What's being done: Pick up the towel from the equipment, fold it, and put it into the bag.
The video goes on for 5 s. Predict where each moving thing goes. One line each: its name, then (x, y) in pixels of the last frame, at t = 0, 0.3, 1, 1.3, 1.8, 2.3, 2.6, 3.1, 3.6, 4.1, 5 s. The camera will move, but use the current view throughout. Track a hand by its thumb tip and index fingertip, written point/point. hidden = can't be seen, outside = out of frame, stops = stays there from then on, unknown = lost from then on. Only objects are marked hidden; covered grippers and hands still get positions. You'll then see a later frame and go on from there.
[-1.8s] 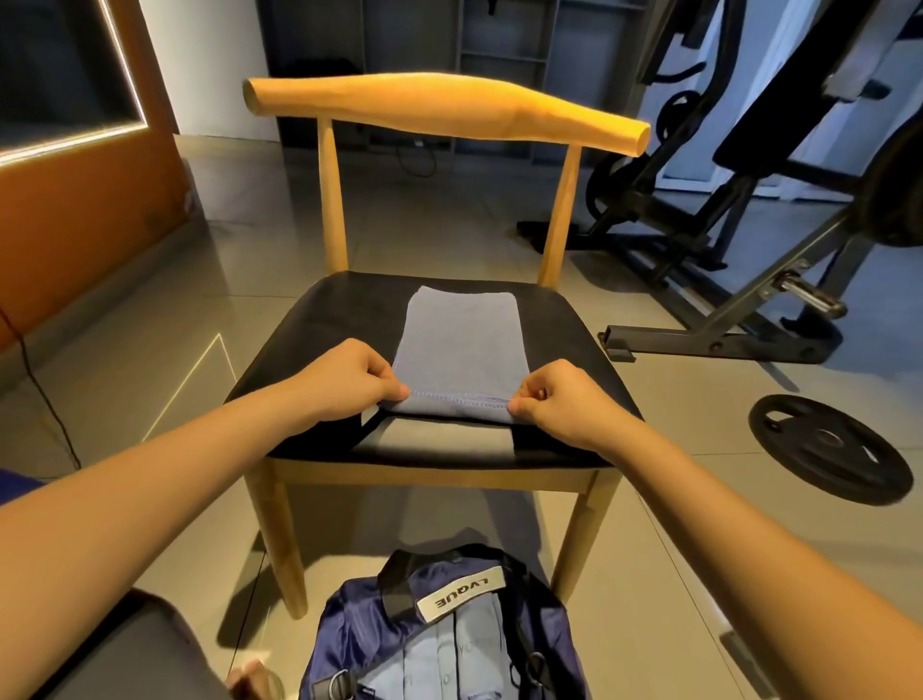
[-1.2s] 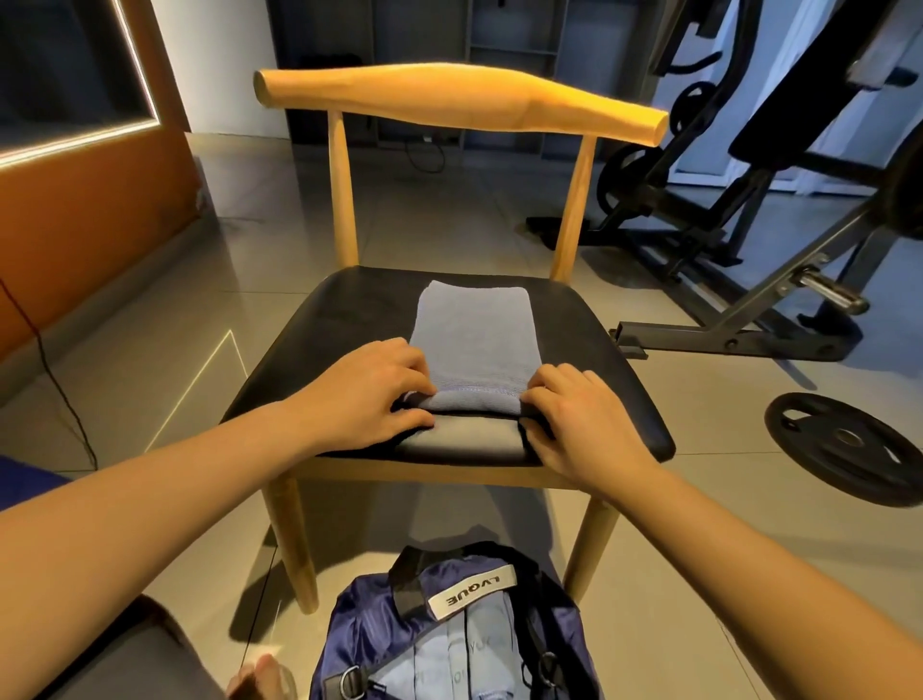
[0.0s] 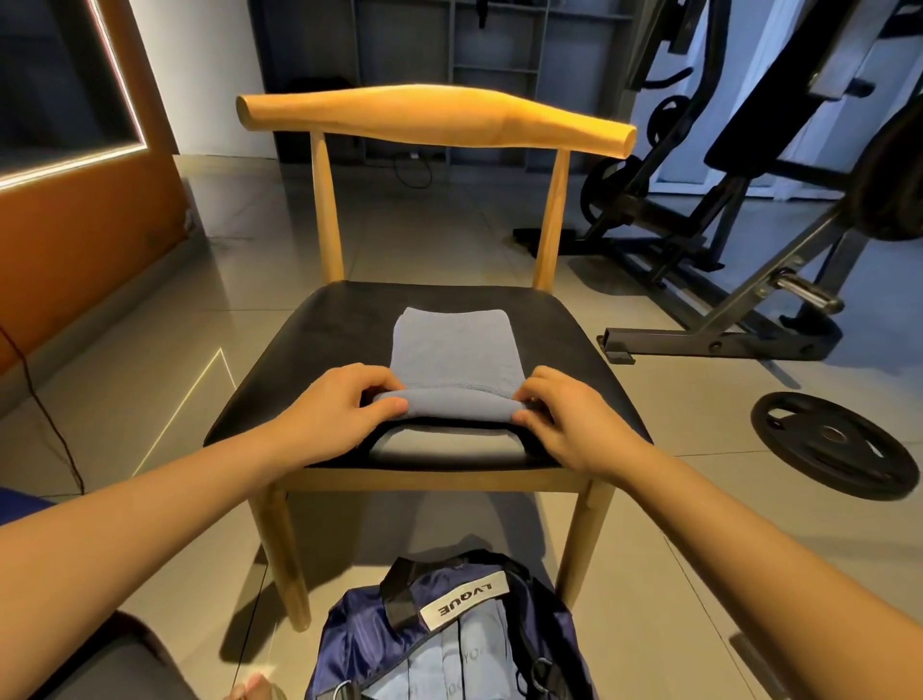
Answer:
blue towel: (456, 375) (455, 370) (455, 370) (453, 366) (461, 375) (463, 373) (463, 377) (466, 375) (464, 373) (457, 375) (556, 345)
left hand: (411, 396)/(409, 402) (402, 373)/(402, 385) (403, 370)/(410, 374) (402, 355)/(405, 358) (408, 371)/(420, 364) (420, 396)/(426, 363) (417, 364)/(425, 357) (424, 373)/(436, 349) (425, 374)/(437, 347) (425, 378)/(439, 349) (522, 393)/(513, 329)
right hand: (510, 410)/(513, 407) (510, 381)/(520, 391) (509, 387)/(513, 395) (502, 366)/(505, 360) (507, 387)/(511, 393) (506, 401)/(505, 367) (517, 374)/(511, 365) (504, 385)/(506, 350) (498, 399)/(495, 345) (498, 401)/(484, 349) (578, 317)/(565, 331)

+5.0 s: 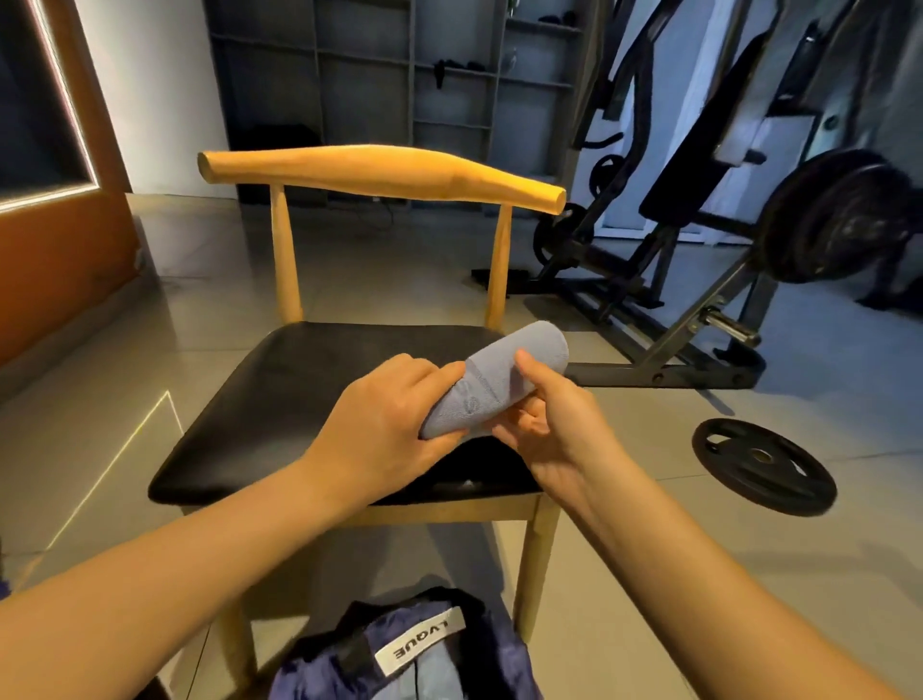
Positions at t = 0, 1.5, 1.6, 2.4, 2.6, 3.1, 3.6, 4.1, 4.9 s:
blue towel: (493, 380) outside outside outside outside (389, 693) (396, 679) (391, 677) outside
navy duffel bag: (408, 658) (408, 658) (408, 658) outside outside outside outside outside outside
left hand: (464, 424)/(455, 366) (474, 567)/(474, 571) (468, 570)/(470, 573) (368, 696)/(362, 639) (362, 645)/(350, 632) (367, 590)/(356, 602) (367, 592)/(353, 609) (369, 610)/(364, 606) outside/(394, 600)
right hand: (511, 355)/(503, 367) (482, 681)/(488, 637) (483, 665)/(481, 650) outside outside (397, 696)/(419, 676) (412, 687)/(430, 652) (415, 678)/(423, 663) outside

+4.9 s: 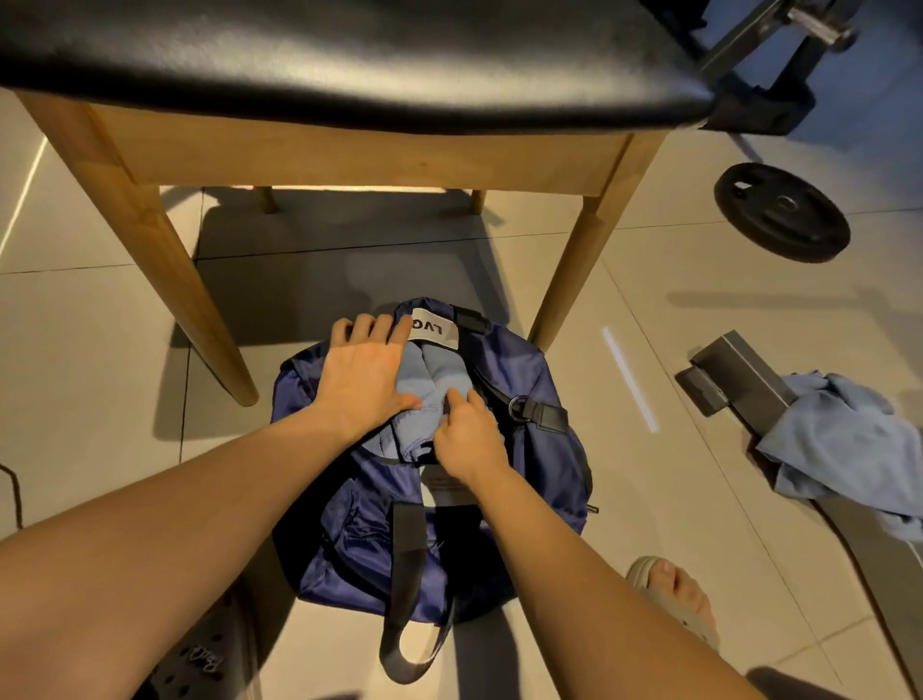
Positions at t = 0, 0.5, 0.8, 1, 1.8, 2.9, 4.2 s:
navy duffel bag: (433, 465) (434, 383) stops
left hand: (423, 406)/(401, 317) (540, 339)/(527, 284) (922, 255)/(906, 182) outside unknown
right hand: (450, 425)/(449, 417) (578, 385)/(557, 382) outside/(913, 295) outside unknown

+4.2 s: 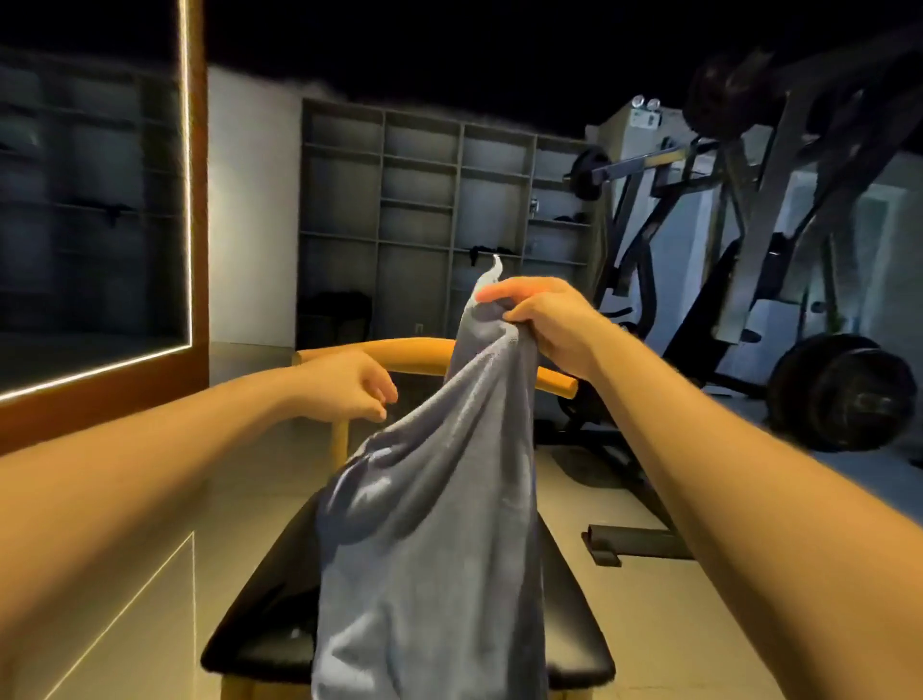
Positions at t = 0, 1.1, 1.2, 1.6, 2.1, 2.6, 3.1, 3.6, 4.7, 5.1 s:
blue towel: (440, 527) (463, 487) (452, 519) (457, 450) (463, 573) (472, 575) (488, 571) (495, 590) (490, 600) (494, 600)
left hand: (386, 408)/(401, 401) (371, 325)/(370, 326) (355, 350)/(339, 349) (327, 348)/(323, 345) (402, 498)/(407, 501) (422, 518)/(429, 516) (426, 495)/(431, 496) (456, 511)/(473, 508) (492, 523)/(482, 502) (486, 522)/(487, 517)
right hand: (513, 325)/(477, 300) (505, 405)/(493, 398) (522, 445)/(522, 443) (476, 402)/(473, 411) (604, 553)/(596, 560) (560, 551)/(579, 579) (609, 483)/(603, 490) (542, 490)/(531, 487) (498, 518)/(486, 518) (501, 518)/(489, 522)

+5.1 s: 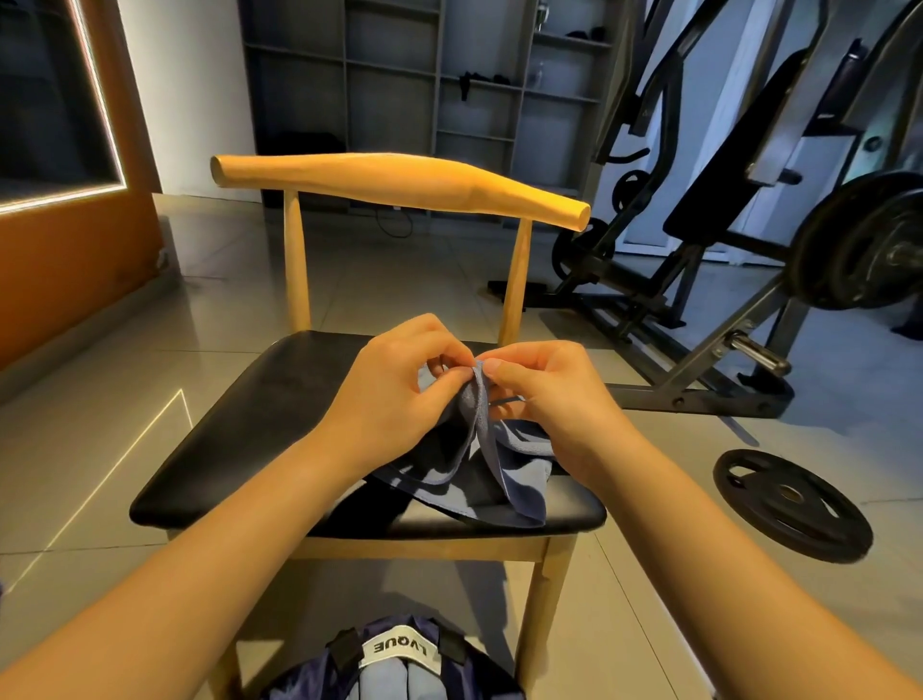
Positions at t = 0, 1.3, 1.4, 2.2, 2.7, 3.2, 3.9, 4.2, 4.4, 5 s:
blue towel: (476, 455) (513, 463) (515, 463) (526, 441) (504, 461) (508, 469) (474, 459) (512, 473) (517, 480) (523, 478)
left hand: (469, 367)/(469, 361) (427, 447)/(448, 455) (432, 452)/(452, 459) (386, 396)/(404, 402) (405, 416)/(425, 419) (470, 490)/(468, 488) (407, 446)/(412, 442) (438, 435)/(454, 438) (477, 446)/(488, 436) (482, 439)/(486, 427)
right hand: (488, 364)/(473, 368) (617, 441)/(618, 451) (601, 444)/(602, 461) (605, 324)/(592, 333) (539, 389)/(516, 389) (542, 480)/(538, 468) (501, 528)/(512, 530) (504, 439)/(497, 443) (486, 427)/(486, 435) (489, 421)/(485, 436)

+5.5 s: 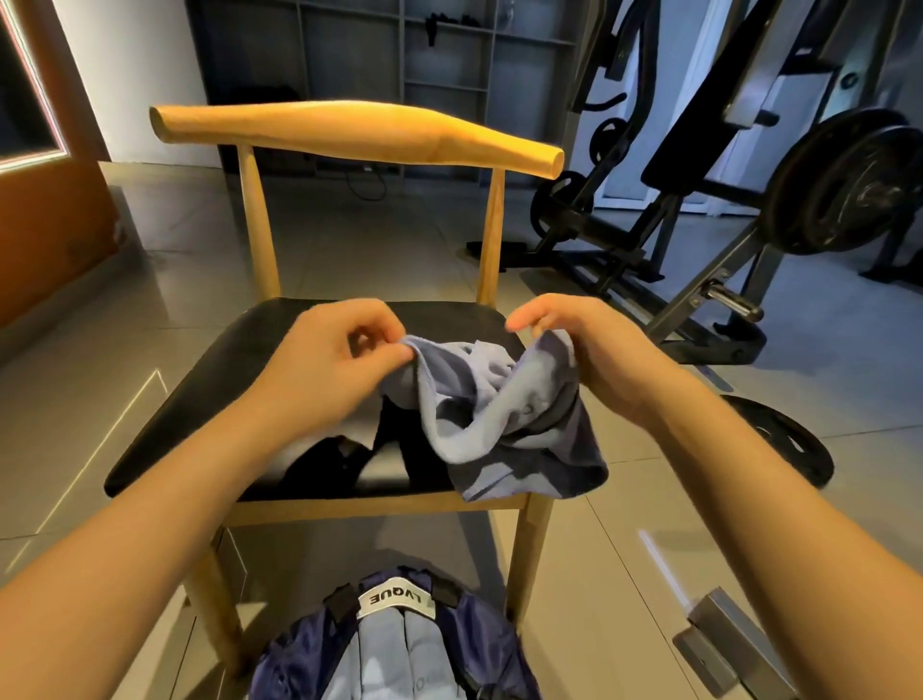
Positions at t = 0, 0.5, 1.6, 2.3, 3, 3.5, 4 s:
blue towel: (498, 416) (475, 399) (391, 318) (388, 201) (411, 417) (415, 427) (415, 426)
left hand: (409, 350)/(406, 354) (322, 324)/(328, 319) (145, 59)/(148, 56) (184, 101)/(192, 95) (276, 507)/(274, 511) (321, 319)/(320, 323) (338, 313)/(323, 314)
right hand: (529, 328)/(510, 339) (584, 362)/(574, 347) (561, 99)/(560, 102) (560, 154)/(557, 155) (539, 463)/(543, 470) (483, 325)/(474, 314) (485, 328)/(487, 332)

